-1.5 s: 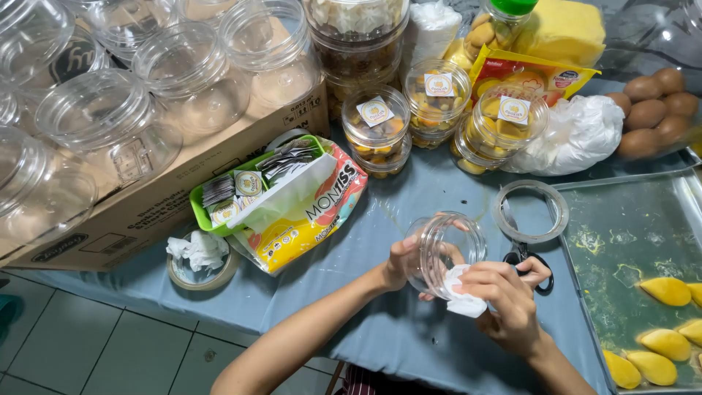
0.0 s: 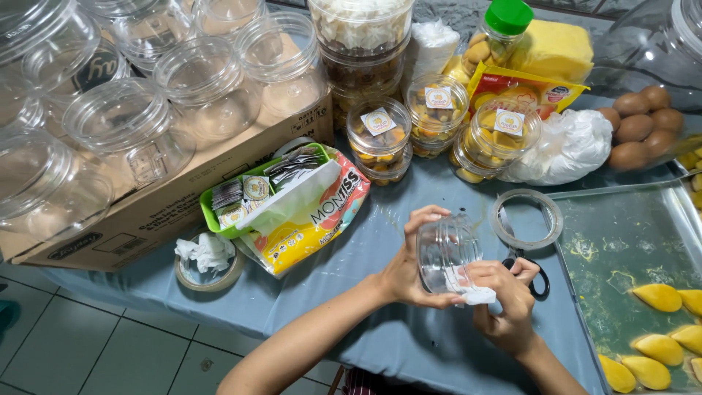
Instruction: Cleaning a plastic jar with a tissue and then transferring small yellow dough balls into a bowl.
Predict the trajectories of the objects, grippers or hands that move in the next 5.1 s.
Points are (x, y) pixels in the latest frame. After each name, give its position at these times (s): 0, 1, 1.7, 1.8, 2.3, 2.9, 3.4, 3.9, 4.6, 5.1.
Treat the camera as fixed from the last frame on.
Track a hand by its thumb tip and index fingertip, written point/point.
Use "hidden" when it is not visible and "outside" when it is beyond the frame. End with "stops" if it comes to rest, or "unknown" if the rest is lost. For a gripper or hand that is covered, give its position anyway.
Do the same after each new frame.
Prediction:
white tissue: (471, 289) (468, 288) (474, 284) (457, 280) (488, 291) (466, 291) (468, 287) (469, 287) (456, 287) (485, 282)
left hand: (460, 299)/(438, 220) (450, 285)/(443, 222) (457, 276)/(450, 222) (438, 257)/(440, 211) (469, 307)/(448, 229) (439, 288)/(444, 213) (448, 275)/(440, 208) (444, 278)/(444, 216) (417, 249)/(446, 229) (468, 305)/(444, 225)
right hand: (478, 283)/(466, 287) (474, 283)/(465, 288) (473, 283)/(465, 285) (466, 285)/(454, 279) (493, 286)/(486, 294) (474, 288)/(463, 286) (477, 283)/(466, 282) (476, 282)/(467, 285) (476, 285)/(455, 282) (493, 279)/(487, 282)

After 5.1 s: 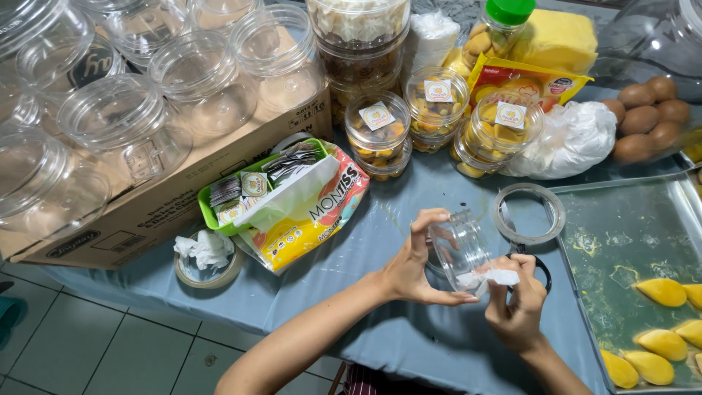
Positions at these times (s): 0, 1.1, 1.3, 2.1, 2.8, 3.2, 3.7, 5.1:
clear plastic jar: (461, 250) (452, 246) (454, 242) (446, 265) (463, 291) (464, 265) (466, 278) (471, 270)
white tissue: (487, 279) (480, 278) (477, 279) (494, 274) (437, 290) (465, 260) (445, 287) (468, 247)
left hand: (470, 303)/(445, 222) (462, 283)/(446, 218) (457, 272)/(449, 216) (427, 247)/(464, 212) (462, 323)/(477, 261) (462, 305)/(461, 238) (464, 323)/(477, 260) (470, 317)/(455, 241)
right hand: (495, 276)/(489, 279) (482, 272)/(473, 277) (483, 276)/(474, 282) (506, 286)/(491, 290) (446, 305)/(442, 297) (480, 290)/(473, 257) (458, 302)/(452, 290) (491, 287)/(478, 251)

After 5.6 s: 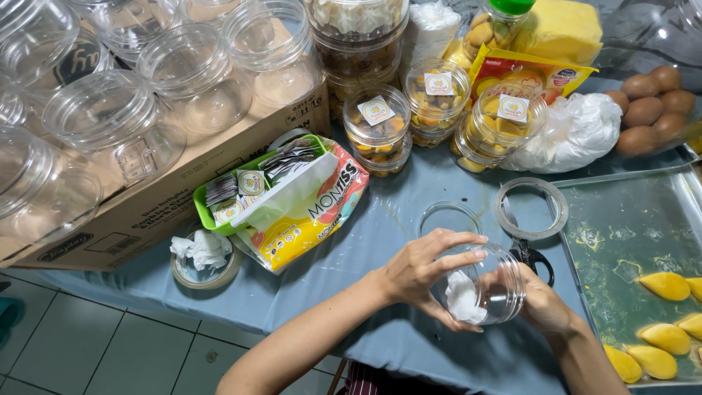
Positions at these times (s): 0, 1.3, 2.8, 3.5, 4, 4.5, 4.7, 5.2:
clear plastic jar: (478, 284) (471, 261) (468, 259) (476, 269) (427, 231) (454, 247) (456, 250) (463, 256)
white tissue: (464, 297) (457, 239) (449, 273) (471, 290) (514, 279) (508, 266) (487, 248) (462, 232)
left hand: (471, 333)/(478, 257) (467, 309)/(454, 229) (462, 309)/(455, 223) (463, 301)/(468, 226) (389, 204)/(450, 193) (435, 239)/(464, 208) (433, 241)/(465, 211) (454, 280)/(463, 214)
right hand: (501, 269)/(475, 301) (530, 297)/(461, 253) (528, 299)/(454, 289) (490, 310)/(475, 285) (531, 268)/(524, 259) (521, 255)/(534, 271) (485, 272)/(499, 261) (448, 319)/(451, 249)

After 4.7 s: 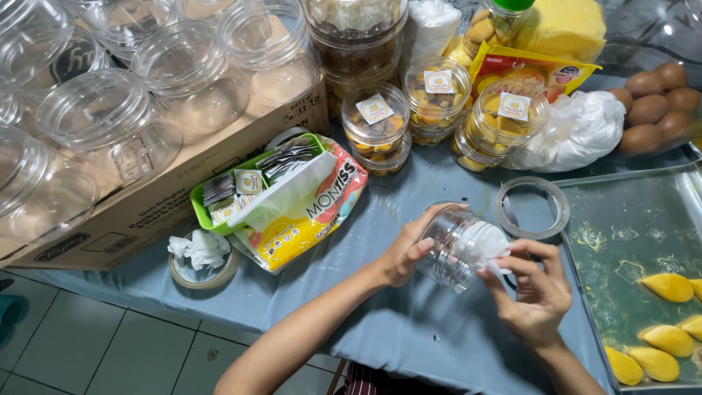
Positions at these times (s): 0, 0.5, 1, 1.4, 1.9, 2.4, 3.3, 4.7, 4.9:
clear plastic jar: (454, 249) (461, 255) (460, 251) (461, 261) (461, 253) (470, 271) (469, 265) (461, 258) (467, 252)
white tissue: (486, 247) (461, 231) (455, 263) (458, 240) (447, 274) (468, 277) (448, 260) (450, 282) (472, 267)
left hand: (431, 240)/(464, 210) (452, 279)/(462, 213) (441, 267)/(462, 210) (445, 272)/(466, 216) (463, 295)/(460, 211) (462, 312)/(472, 229) (465, 310)/(467, 225) (462, 304)/(459, 218) (462, 293)/(461, 211)
right hand: (484, 271)/(498, 260) (446, 318)/(450, 248) (556, 284)/(475, 261) (484, 337)/(454, 263) (524, 304)/(452, 272) (482, 288)/(470, 272) (460, 286)/(457, 280) (473, 291)/(451, 290) (481, 291)/(469, 268)

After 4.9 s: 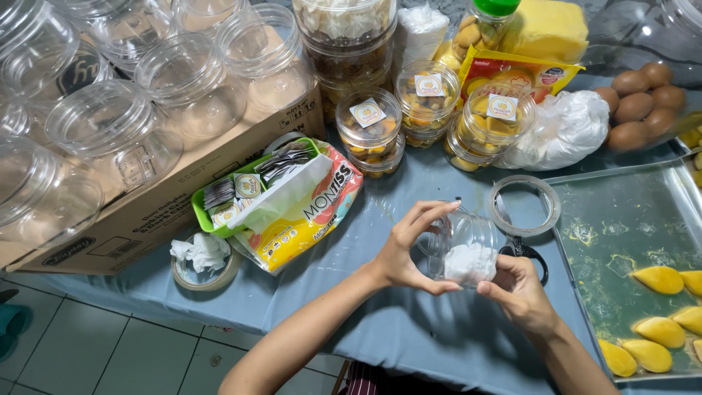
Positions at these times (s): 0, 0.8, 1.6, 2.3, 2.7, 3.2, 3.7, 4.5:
clear plastic jar: (462, 248) (450, 256) (433, 239) (450, 263) (451, 259) (447, 251) (449, 252) (449, 257)
white tissue: (468, 263) (460, 232) (470, 284) (457, 241) (437, 266) (431, 265) (442, 258) (436, 250)
left hand: (457, 288)/(455, 208) (429, 252)/(462, 216) (400, 233)/(439, 195) (433, 276)/(458, 217) (443, 288)/(460, 221) (439, 278)/(451, 215) (442, 286)/(452, 216) (442, 288)/(454, 219)
right hand: (477, 287)/(465, 265) (421, 301)/(453, 258) (497, 293)/(482, 282) (446, 319)/(450, 249) (500, 287)/(455, 268) (499, 306)/(447, 277) (528, 287)/(454, 264) (451, 322)/(434, 269)

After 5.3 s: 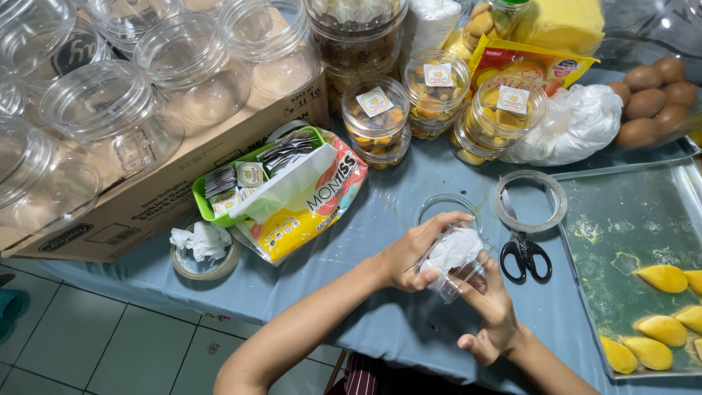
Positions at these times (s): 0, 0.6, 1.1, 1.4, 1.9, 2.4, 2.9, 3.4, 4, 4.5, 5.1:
clear plastic jar: (452, 263) (456, 263) (461, 265) (462, 266) (463, 265) (455, 262) (453, 257) (437, 234) (456, 262) stops
white tissue: (452, 251) (441, 259) (436, 274) (456, 282) (450, 250) (460, 246) (442, 275) (480, 246) (435, 260) (463, 242) (442, 270)
left hand: (434, 274)/(467, 220) (437, 278)/(471, 222) (457, 305)/(467, 233) (453, 307)/(465, 232) (460, 306)/(468, 232) (445, 295)/(456, 223) (449, 296)/(454, 220) (412, 223)/(450, 193) (450, 290)/(466, 225) (446, 288)/(459, 217) (451, 294)/(466, 223)
right hand: (463, 343)/(445, 275) (448, 345)/(442, 283) (485, 315)/(438, 291) (535, 273)/(454, 265) (486, 324)/(464, 243) (479, 337)/(451, 267) (489, 304)/(459, 276) (493, 275)/(491, 258) (453, 306)/(435, 271) (534, 305)/(458, 246) (527, 279)/(445, 279)

